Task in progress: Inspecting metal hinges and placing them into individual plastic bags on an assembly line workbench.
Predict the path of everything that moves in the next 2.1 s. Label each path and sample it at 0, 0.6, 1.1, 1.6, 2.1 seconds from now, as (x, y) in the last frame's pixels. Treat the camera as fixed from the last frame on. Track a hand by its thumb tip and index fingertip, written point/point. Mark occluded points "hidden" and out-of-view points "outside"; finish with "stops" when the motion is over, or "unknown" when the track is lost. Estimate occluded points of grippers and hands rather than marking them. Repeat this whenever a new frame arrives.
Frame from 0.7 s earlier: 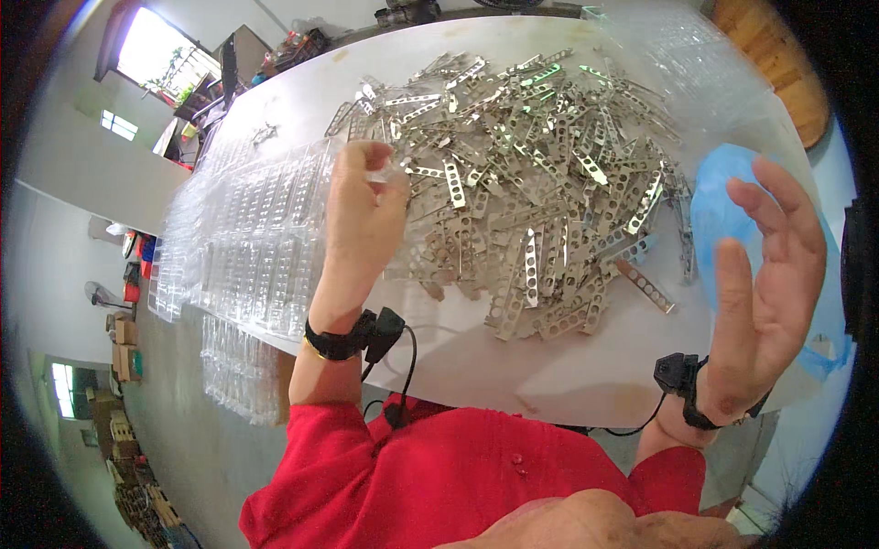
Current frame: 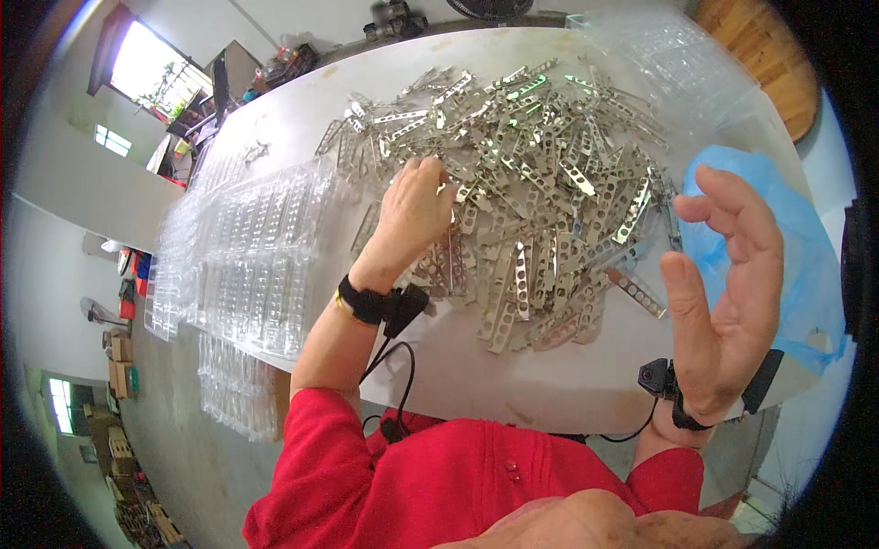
perforated metal hinge: hidden hidden (457, 173) (454, 148) (459, 146)
left hand: (454, 188)/(443, 177) (440, 178)/(455, 159) (436, 180)/(455, 161) (444, 160)/(451, 144) (455, 158)/(464, 143)
right hand: (674, 262)/(721, 184) (658, 274)/(704, 195) (647, 269)/(694, 187) (638, 266)/(684, 182) (633, 260)/(675, 176)

